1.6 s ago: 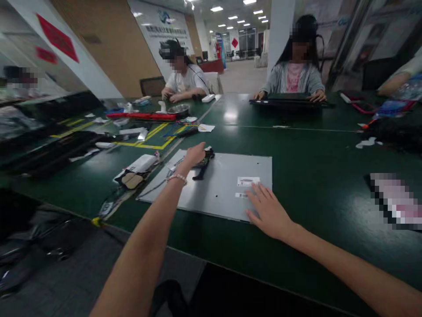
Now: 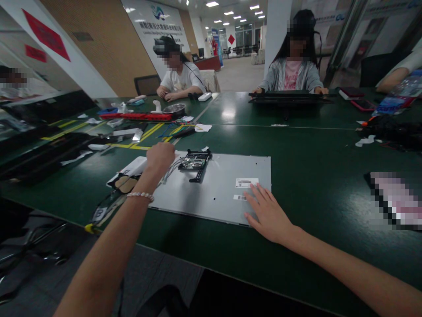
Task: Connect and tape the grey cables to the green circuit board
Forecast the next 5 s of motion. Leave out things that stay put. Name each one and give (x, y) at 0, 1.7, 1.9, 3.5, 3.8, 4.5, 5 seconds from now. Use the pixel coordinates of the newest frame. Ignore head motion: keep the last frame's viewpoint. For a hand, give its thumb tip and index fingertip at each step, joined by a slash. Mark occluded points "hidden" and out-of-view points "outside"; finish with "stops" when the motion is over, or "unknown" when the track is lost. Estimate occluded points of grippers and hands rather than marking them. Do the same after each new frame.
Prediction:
grey metal display panel: (213, 186) (229, 192) (235, 193) (277, 215) (279, 218) (287, 216) (287, 216)
green circuit board in black bracket: (195, 163) (195, 163) (195, 163) (195, 163) (195, 163) (254, 184) (275, 197)

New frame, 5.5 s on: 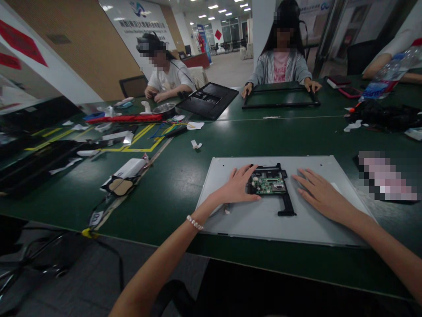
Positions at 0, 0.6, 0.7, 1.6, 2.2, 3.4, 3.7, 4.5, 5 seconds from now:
short white tape piece: (199, 145) (199, 145) (199, 145) (199, 145) (199, 145) hidden hidden hidden (234, 164)
long white tape strip: (194, 144) (194, 144) (194, 144) (194, 144) (194, 144) hidden hidden hidden (227, 162)
left hand: (206, 201)/(205, 166) (173, 179)/(172, 164) (173, 179)/(173, 166) (204, 193)/(206, 158) (205, 195)/(207, 163) (147, 150)/(149, 151) (146, 149)/(148, 150) (154, 150)/(155, 152) (186, 173)/(183, 174)

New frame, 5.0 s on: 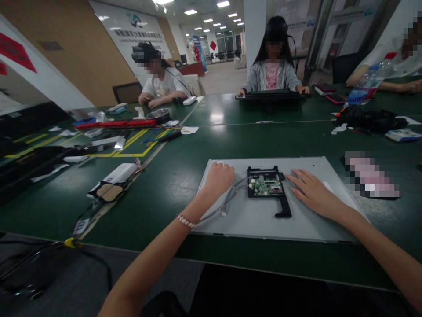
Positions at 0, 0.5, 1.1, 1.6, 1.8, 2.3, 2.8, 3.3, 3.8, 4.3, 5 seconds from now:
short white tape piece: (226, 166) (230, 170) (230, 170) (230, 170) (230, 170) (232, 172) (234, 173) (236, 174) (235, 171) (234, 171) (252, 164)
long white tape strip: (219, 164) (222, 169) (222, 169) (222, 169) (222, 169) (225, 171) (228, 173) stops
left hand: (180, 175)/(177, 177) (203, 195)/(205, 166) (203, 200)/(205, 167) (199, 192)/(201, 164) (181, 176)/(185, 165) (176, 173)/(178, 174) (180, 174)/(182, 176) (176, 167)/(178, 164) (173, 172)/(175, 171) (172, 175)/(176, 171) (172, 171)/(177, 167)

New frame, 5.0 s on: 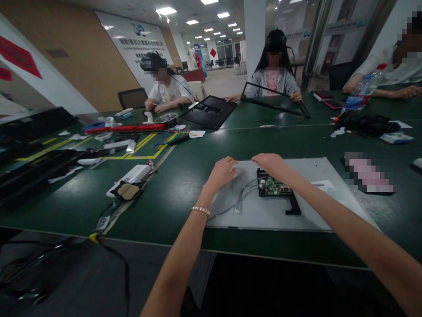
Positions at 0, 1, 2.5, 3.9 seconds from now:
short white tape piece: (255, 162) hidden (272, 168) (275, 167)
long white tape strip: (234, 170) (231, 171) (240, 172) (242, 186)
left hand: (182, 170)/(186, 166) (215, 192)/(215, 170) (182, 164)/(183, 164) (192, 197)/(195, 194)
right hand: (204, 165)/(199, 164) (223, 171)/(219, 172) (221, 173)/(214, 167) (202, 204)/(198, 205)

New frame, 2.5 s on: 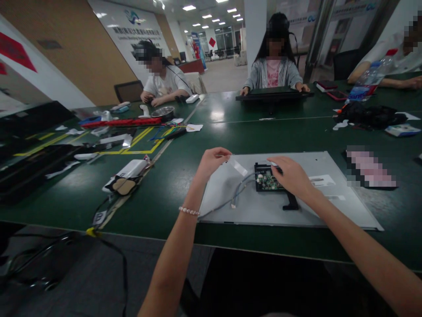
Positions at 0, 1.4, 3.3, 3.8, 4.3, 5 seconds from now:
grey cable bundle: (237, 190) (244, 186) stops
long white tape strip: (238, 167) (240, 181) (241, 184) (243, 185) (243, 183) (242, 189)
left hand: (177, 160)/(179, 159) (188, 193)/(191, 191) (188, 193)/(192, 186) (187, 192)/(191, 183) (180, 189)/(180, 179) (182, 190)/(183, 181)
right hand: (218, 169)/(211, 163) (197, 201)/(194, 202) unknown

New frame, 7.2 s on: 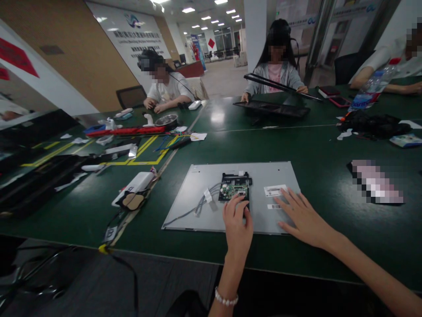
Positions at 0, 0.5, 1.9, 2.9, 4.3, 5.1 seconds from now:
grey metal display panel: (237, 196) (226, 194) (221, 191) (221, 191) (221, 191) hidden
green circuit board in black bracket: (235, 189) (223, 187) (191, 173) (186, 172) stops
long white tape strip: (208, 195) (208, 195) (208, 195) (208, 195) (181, 144) (192, 154)
left hand: (191, 209)/(197, 204) (190, 212)/(195, 204) (149, 182)/(146, 173) (153, 162)/(150, 163) (131, 158)/(132, 158) unknown
right hand: (225, 222)/(220, 199) (206, 225)/(200, 201) (201, 219)/(195, 200) unknown

